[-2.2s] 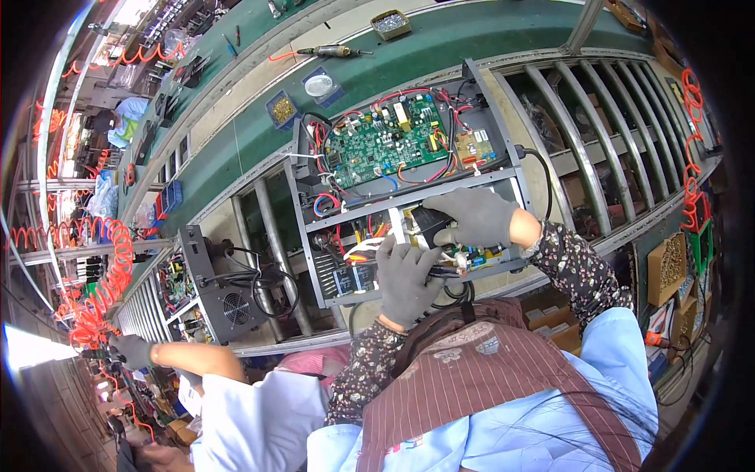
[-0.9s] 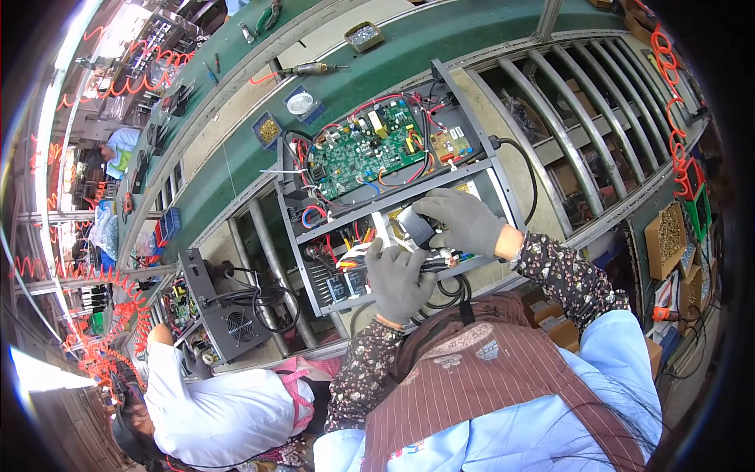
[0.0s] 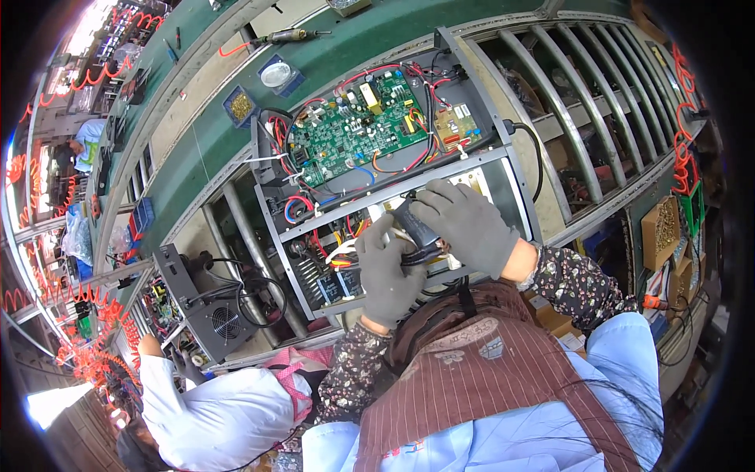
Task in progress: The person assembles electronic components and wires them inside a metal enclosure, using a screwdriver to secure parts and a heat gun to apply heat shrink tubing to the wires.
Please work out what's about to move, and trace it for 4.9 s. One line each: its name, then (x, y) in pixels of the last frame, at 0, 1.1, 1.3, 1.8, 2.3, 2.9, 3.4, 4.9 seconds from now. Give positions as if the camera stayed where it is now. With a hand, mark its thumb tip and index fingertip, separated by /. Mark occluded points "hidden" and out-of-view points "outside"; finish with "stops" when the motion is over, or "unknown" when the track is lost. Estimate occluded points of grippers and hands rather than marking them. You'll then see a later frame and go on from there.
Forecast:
black cable bundle with copper lugs: (420, 255) (437, 253) (435, 253) (433, 256) (425, 264) (409, 245) (433, 241) (451, 257)
left hand: (413, 259)/(408, 249) (440, 257)/(426, 256) (439, 255)/(425, 254) (435, 252)/(423, 252) (420, 274)/(421, 257) (418, 259)/(410, 249) (425, 255)/(411, 228) (434, 272)/(418, 224)
right hand: (439, 234)/(420, 207) (449, 236)/(424, 205) (444, 227)/(422, 207) (440, 229)/(418, 212) (447, 242)/(415, 209) (451, 244)/(424, 212) (444, 221)/(425, 205) (435, 210)/(421, 196)

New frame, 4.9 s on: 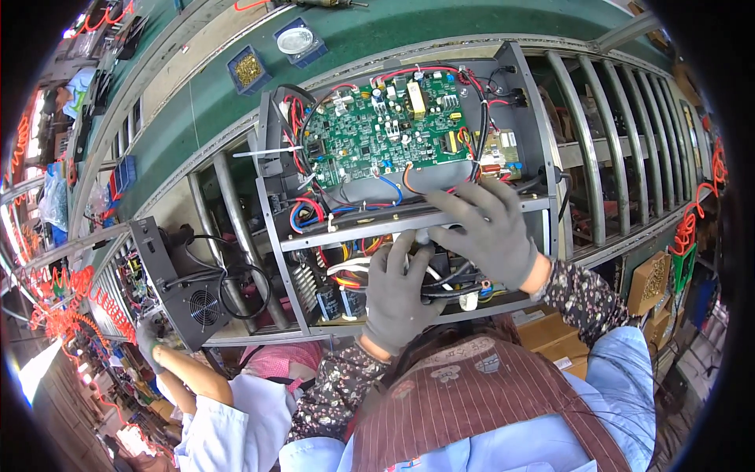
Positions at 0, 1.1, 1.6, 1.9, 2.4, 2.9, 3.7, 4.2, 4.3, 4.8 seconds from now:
black cable bundle with copper lugs: (454, 289) (445, 280) (446, 279) (451, 280) (447, 283) (447, 283) (446, 281) (446, 278) stops
right hand: (451, 242)/(441, 225) (408, 228)/(385, 214) (547, 232)/(552, 226) (599, 289)/(601, 282) (480, 277)/(467, 251) (489, 277)/(464, 256) (485, 263)/(467, 250) (483, 262)/(462, 248) (484, 263)/(462, 251) (480, 257)/(460, 246)

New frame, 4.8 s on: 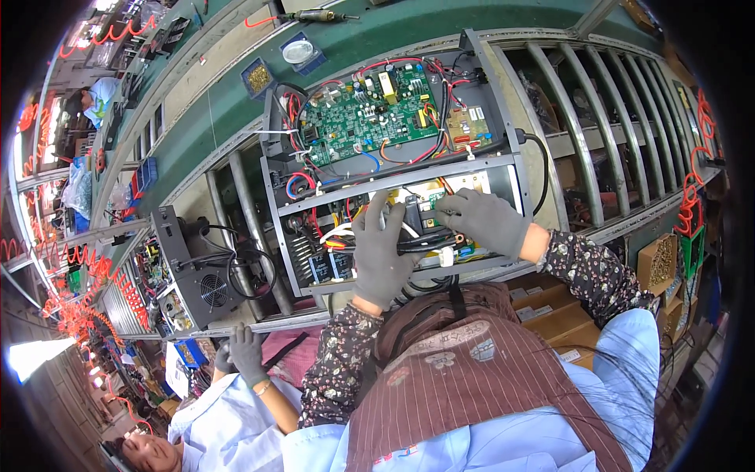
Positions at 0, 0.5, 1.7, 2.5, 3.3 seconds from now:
left hand: (415, 254)/(402, 209) (427, 245)/(402, 207) (424, 223)/(389, 190) (419, 241)/(388, 208) (420, 265)/(393, 221)
right hand: (462, 227)/(441, 217) (458, 224)/(431, 211) (456, 211)/(434, 204) (459, 225)/(433, 212) (462, 239)/(439, 224)

